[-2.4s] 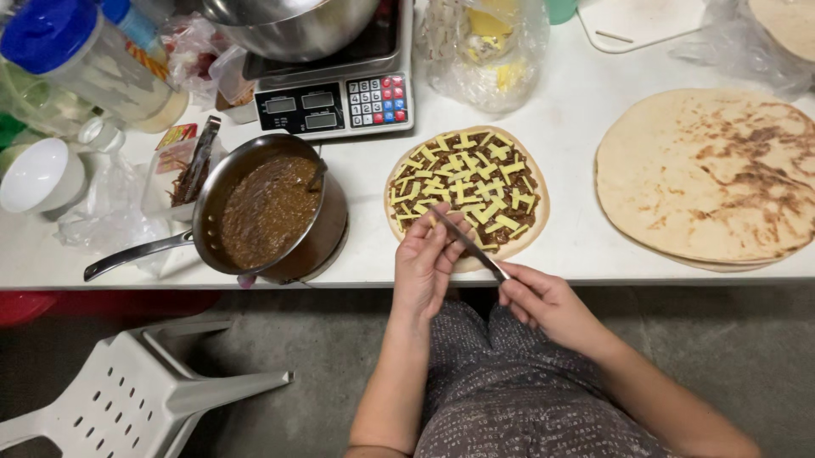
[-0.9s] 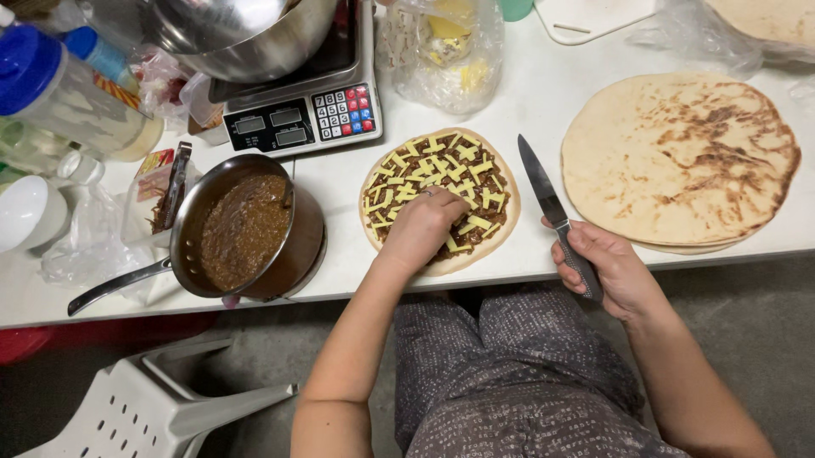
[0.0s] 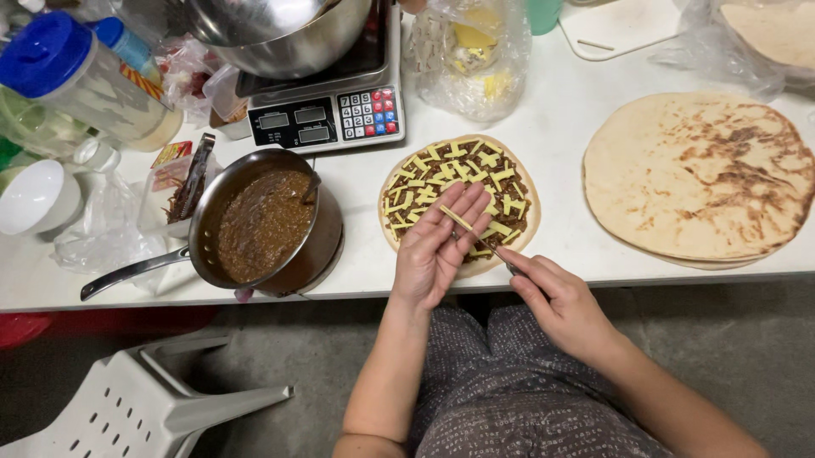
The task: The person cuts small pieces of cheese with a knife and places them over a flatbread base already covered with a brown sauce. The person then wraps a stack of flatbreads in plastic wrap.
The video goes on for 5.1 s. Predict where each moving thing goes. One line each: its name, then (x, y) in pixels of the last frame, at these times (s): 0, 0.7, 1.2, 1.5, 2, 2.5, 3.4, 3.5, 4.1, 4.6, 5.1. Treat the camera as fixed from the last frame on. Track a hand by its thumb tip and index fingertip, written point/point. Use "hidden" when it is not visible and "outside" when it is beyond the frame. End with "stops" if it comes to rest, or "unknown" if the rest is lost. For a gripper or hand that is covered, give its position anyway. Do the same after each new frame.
kitchen knife with grey handle: (497, 254) (496, 255) (520, 225) (558, 221) (559, 223) (529, 243) (560, 226) (568, 222) (583, 211) (579, 217) (593, 211)
left hand: (448, 219)/(462, 185) (450, 216)/(466, 187) (461, 214)/(474, 197) (495, 237)/(501, 224) (491, 239)/(488, 230) (450, 232)/(455, 211) (468, 201)/(461, 194) (471, 195)/(465, 190) (416, 208)/(419, 195) (387, 238)/(386, 219) (484, 104)/(491, 95)
right hand: (516, 281)/(502, 246) (512, 281)/(499, 248) (540, 261)/(532, 231) (566, 250)/(562, 220) (566, 248)/(563, 219) (547, 278)/(528, 267) (577, 243)/(558, 247) (585, 239)/(564, 237) (598, 225)/(571, 215) (593, 230)/(572, 220) (609, 227)/(580, 215)

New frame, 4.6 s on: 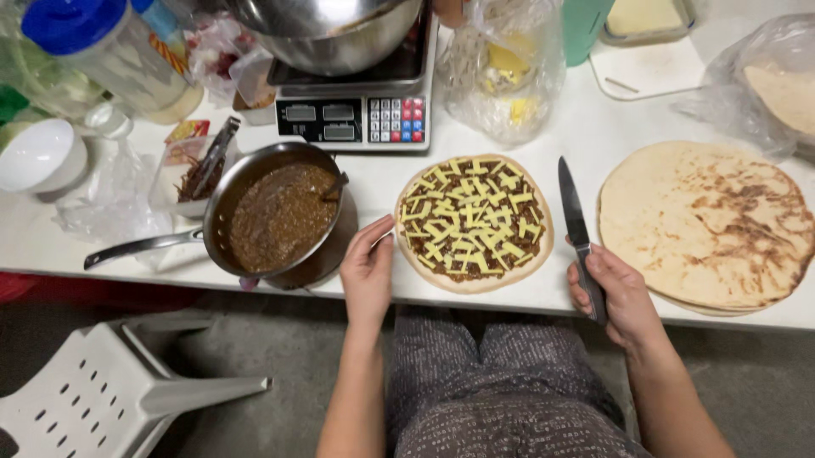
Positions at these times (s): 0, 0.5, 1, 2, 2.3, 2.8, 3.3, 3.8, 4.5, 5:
kitchen knife with grey handle: (579, 242) (594, 238) (593, 242) (538, 229) (530, 229) (535, 230) (544, 224) (584, 227) (495, 287) (507, 279)
small yellow cheese block: (522, 109) (522, 109) (509, 130) (482, 170) (479, 180) (483, 180) (490, 178) (499, 97) (526, 121) (526, 121)
short yellow cheese slice: hidden hidden hidden hidden hidden hidden (512, 178) (555, 174) (443, 230) (443, 236)
left hand: (391, 238)/(392, 219) (502, 118)/(509, 111) (537, 114)/(525, 104) (486, 175)/(489, 163) (490, 184)/(488, 167) (496, 184)/(496, 167) (508, 182)/(507, 166) (514, 85)/(494, 81) (435, 237)/(449, 220) (437, 237)/(445, 221)
right hand: (592, 256)/(572, 244) (607, 256)/(580, 239) (609, 257)/(579, 241) (549, 267)/(546, 237) (542, 261)/(539, 230) (547, 263)/(542, 232) (555, 250)/(549, 220) (590, 256)/(591, 226) (517, 297)/(496, 301) (523, 302)/(508, 279)

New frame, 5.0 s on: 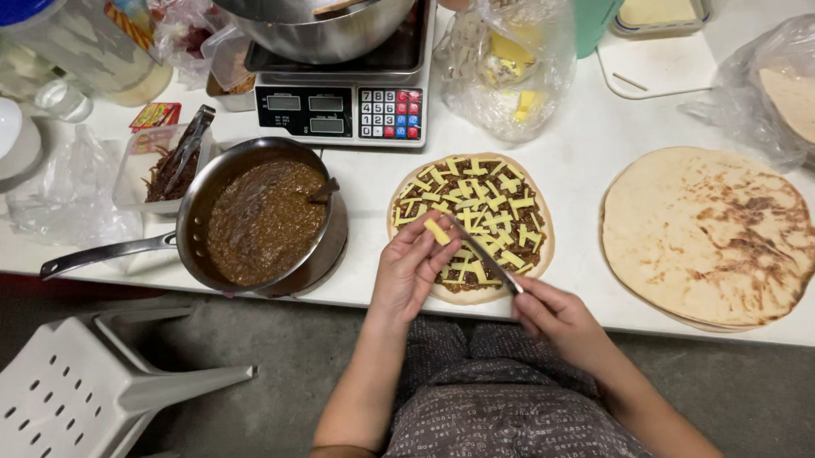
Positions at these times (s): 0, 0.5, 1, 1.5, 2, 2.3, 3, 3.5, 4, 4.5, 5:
kitchen knife with grey handle: (502, 276) (491, 272) (492, 271) (493, 268) (502, 284) (516, 287) (564, 254) (558, 257) (523, 260) (509, 259) (508, 255)
short yellow cheese slice: (437, 232) (447, 228) (449, 229) (450, 230) (447, 232) (447, 240) (447, 206) (447, 184) (473, 200) (470, 213) (471, 216)
left hand: (431, 233)/(439, 215) (443, 234)/(445, 214) (445, 234)/(447, 215) (446, 235)/(449, 215) (453, 239)/(457, 222) (471, 236)/(476, 227) (484, 166)/(478, 164) (466, 184)/(467, 185) (476, 197)/(485, 176) (472, 217)/(482, 189) (472, 218)/(484, 193)
right hand: (517, 301)/(502, 276) (502, 296)/(496, 263) (503, 296)/(496, 263) (503, 291)/(497, 259) (520, 300)/(501, 285) (540, 301)/(514, 292) (582, 276)/(557, 273) (573, 274)/(552, 280) (537, 290)/(531, 259) (521, 289)/(516, 256) (519, 281)/(514, 249)

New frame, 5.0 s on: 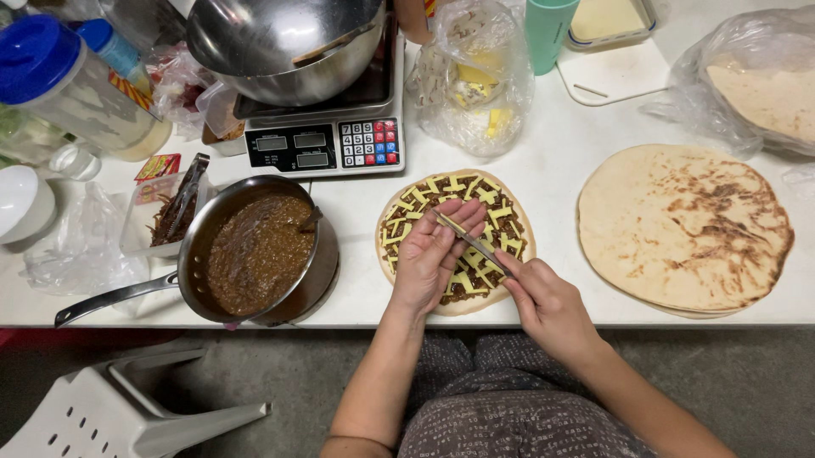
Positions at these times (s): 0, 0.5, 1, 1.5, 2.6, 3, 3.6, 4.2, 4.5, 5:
kitchen knife with grey handle: (492, 258) (494, 288) (525, 267) (546, 254) (482, 269) (477, 271) (478, 267) (471, 312) (494, 297) (543, 255)
short yellow cheese slice: (451, 224) (434, 240) (446, 223) (426, 184) (435, 226) (436, 232) (433, 234) (398, 284) (420, 259) (420, 244)
left hand: (451, 225)/(461, 200) (443, 240)/(450, 227) (447, 215)/(453, 212) (435, 187)/(432, 183) (433, 227)/(437, 204) (434, 235)/(437, 209) (427, 241)/(429, 217) (412, 280)/(416, 273) (437, 254)/(441, 250) (422, 209)/(433, 197)
right hand: (505, 282)/(496, 251) (512, 303)/(492, 301) (547, 285)/(529, 297) (564, 271)/(547, 281) (498, 295)/(488, 265) (491, 298)/(483, 266) (491, 292)/(484, 262) (489, 318)/(488, 339) (519, 305)/(501, 309) (561, 268)/(534, 262)

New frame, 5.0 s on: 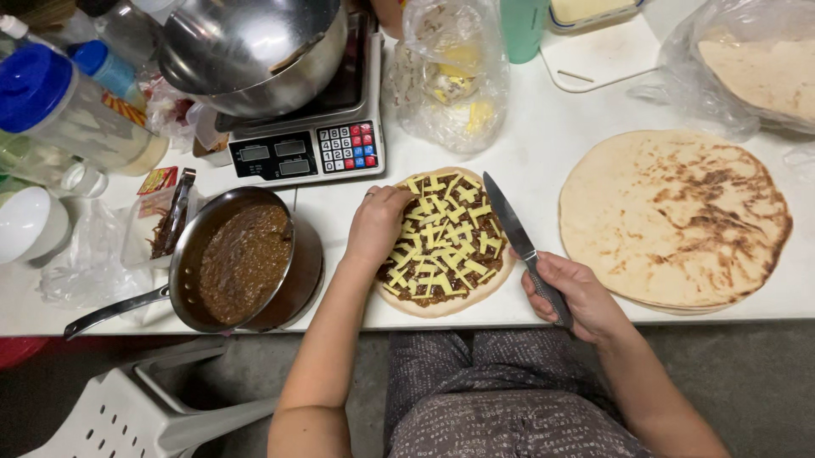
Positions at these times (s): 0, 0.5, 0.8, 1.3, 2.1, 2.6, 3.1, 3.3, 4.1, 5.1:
kitchen knife with grey handle: (525, 249) (529, 248) (532, 252) (482, 267) (481, 262) (491, 285) (531, 256) (537, 247) (505, 265) (481, 265)
short yellow cheese slice: (397, 243) (397, 228) (397, 220) (432, 227) (434, 227) hidden hidden hidden (429, 225) (435, 221)
left hand: (400, 207)/(410, 194) (390, 192)/(392, 185) (412, 223)/(416, 215) (431, 226)/(441, 207) (430, 226)/(441, 206) (436, 232)/(443, 221) (449, 210)/(454, 205) (458, 200)/(460, 195) (426, 216)/(438, 202) (430, 220)/(439, 197)
right hand: (543, 263)/(517, 257) (547, 261)/(520, 255) (548, 271)/(530, 268) (498, 295)/(492, 267) (492, 284)/(487, 256) (510, 296)/(485, 294) (550, 269)/(523, 264) (555, 263)/(526, 255) (521, 287)/(508, 276) (491, 289)/(486, 262)

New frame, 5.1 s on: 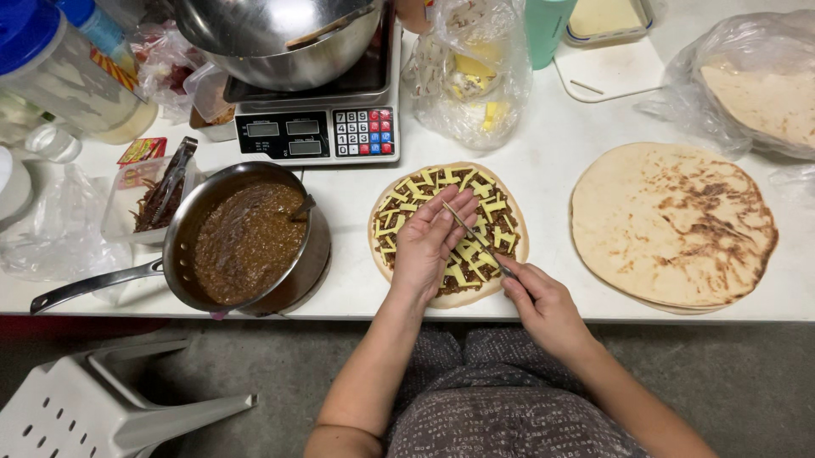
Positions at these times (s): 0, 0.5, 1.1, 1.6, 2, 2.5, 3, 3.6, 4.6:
kitchen knife with grey handle: (494, 258) (511, 245) (532, 241) (505, 273) (498, 289) (565, 247) (557, 245) (567, 242) (508, 249)
small yellow cheese block: (494, 114) (494, 114) (494, 114) (494, 114) (494, 114) (494, 114) (494, 114) (498, 103) (461, 190)
left hand: (449, 209)/(457, 188) (450, 202)/(457, 188) (465, 182)/(465, 175) (455, 214)/(462, 198) (450, 233)/(455, 225) (498, 222)/(499, 218) (451, 139)/(470, 116) (498, 111)/(497, 95) (465, 196)/(464, 177)
right hand: (505, 282)/(498, 256) (521, 274)/(518, 246) (542, 265)/(530, 249) (519, 290)/(501, 298) (520, 300)/(491, 298) (579, 262)/(551, 252) (566, 266)/(549, 247) (573, 265)/(555, 242) (518, 276)/(514, 251)

